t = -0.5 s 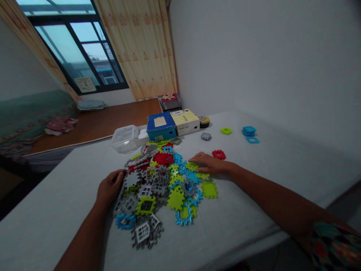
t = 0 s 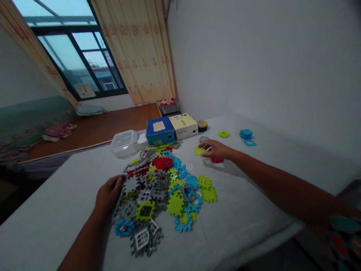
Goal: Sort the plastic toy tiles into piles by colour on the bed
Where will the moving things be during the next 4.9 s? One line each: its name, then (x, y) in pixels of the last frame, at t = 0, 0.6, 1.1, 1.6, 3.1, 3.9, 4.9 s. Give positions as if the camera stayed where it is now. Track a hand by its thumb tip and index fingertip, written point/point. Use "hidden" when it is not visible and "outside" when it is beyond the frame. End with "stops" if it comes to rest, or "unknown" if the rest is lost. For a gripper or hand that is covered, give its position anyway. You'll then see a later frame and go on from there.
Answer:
lime green tile: (200, 151) (222, 133) (220, 132) (220, 132) hidden hidden hidden
lime green tile: (204, 181) (204, 181) (204, 181) (203, 180) hidden (220, 131) (220, 131)
right hand: (201, 156)/(198, 148) (220, 133)/(226, 132) (218, 136)/(223, 131) (204, 183)/(193, 175) unknown

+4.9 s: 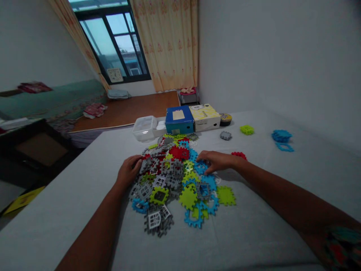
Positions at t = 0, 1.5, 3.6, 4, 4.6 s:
blue square tile: (208, 181) (208, 181) (285, 144) stops
right hand: (205, 175)/(196, 163) (230, 137)/(232, 134) (278, 139)/(288, 134) (278, 143)/(287, 137) (201, 158)/(194, 150)

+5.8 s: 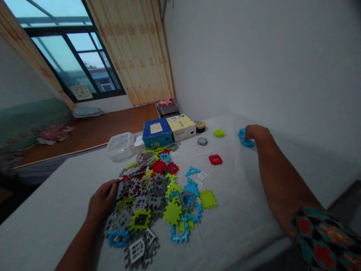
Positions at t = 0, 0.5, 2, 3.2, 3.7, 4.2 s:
blue tile: (216, 148) (248, 141) hidden hidden hidden hidden
red tile: (159, 166) (159, 166) (159, 166) (214, 157) (211, 158) (220, 160)

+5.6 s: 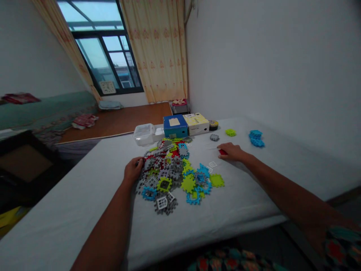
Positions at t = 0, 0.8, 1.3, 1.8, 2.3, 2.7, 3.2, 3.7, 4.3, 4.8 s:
grey tile: hidden (212, 161) (215, 135) stops
grey tile: hidden hidden hidden hidden (178, 165) (181, 160) (205, 141) (205, 140) (205, 138) hidden
grey tile: hidden hidden hidden hidden hidden hidden (180, 172) (180, 172) (180, 170) (206, 139)
left hand: (142, 160)/(144, 159) (139, 153)/(142, 152) (136, 155)/(139, 154) (138, 158)/(140, 157) (140, 159)/(142, 158) stops
right hand: (219, 155)/(216, 149) (213, 168)/(207, 158) (215, 133)/(215, 130) (208, 134)/(207, 132) (180, 176)/(169, 161) (183, 166)/(175, 157) (207, 144)/(201, 138) (201, 146)/(197, 144) (181, 174)/(176, 163) (205, 141)/(208, 139)

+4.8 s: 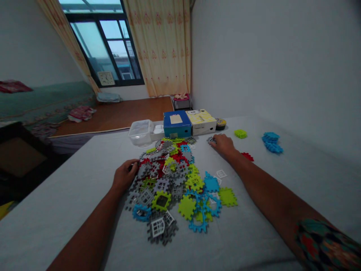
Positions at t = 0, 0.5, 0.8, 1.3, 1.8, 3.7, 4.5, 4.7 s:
grey tile: hidden (182, 170) (178, 171) (208, 139) (213, 141) stops
lime green tile: (170, 162) (170, 162) (170, 162) (170, 162) (170, 162) (245, 139) stops
left hand: (137, 164)/(139, 163) (137, 165)/(139, 163) (137, 164)/(139, 162) (137, 165)/(139, 163) (151, 169)/(155, 161) (127, 163)/(129, 163) (128, 164)/(131, 164) (130, 165)/(132, 165)
right hand: (211, 143)/(214, 141) (200, 149)/(198, 147) (178, 180)/(170, 165) (206, 143)/(209, 141) (189, 158)/(186, 154) (247, 137)/(249, 139) (204, 192)/(188, 181) (202, 194)/(190, 181)

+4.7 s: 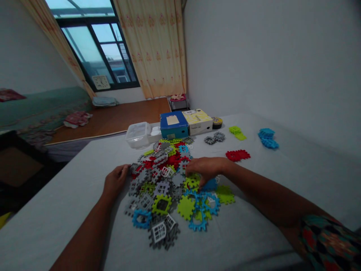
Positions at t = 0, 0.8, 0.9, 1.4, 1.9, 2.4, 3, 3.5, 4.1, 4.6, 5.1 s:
lime green tile: (193, 181) (193, 177) (193, 176) (198, 171) (241, 134) (241, 135) (241, 135) (241, 135) hidden hidden hidden
lime green tile: hidden hidden hidden hidden (189, 165) (189, 165) (190, 164) (195, 147) (240, 134) stops
right hand: (201, 193)/(189, 181) (201, 187)/(192, 181) (200, 187)/(192, 181) (207, 179)/(197, 169) (240, 134)/(244, 130) (218, 137)/(217, 135) (190, 171)/(187, 161) (197, 151)/(199, 144) (239, 137)/(245, 135) (195, 167)/(188, 159) (195, 162)/(186, 153)

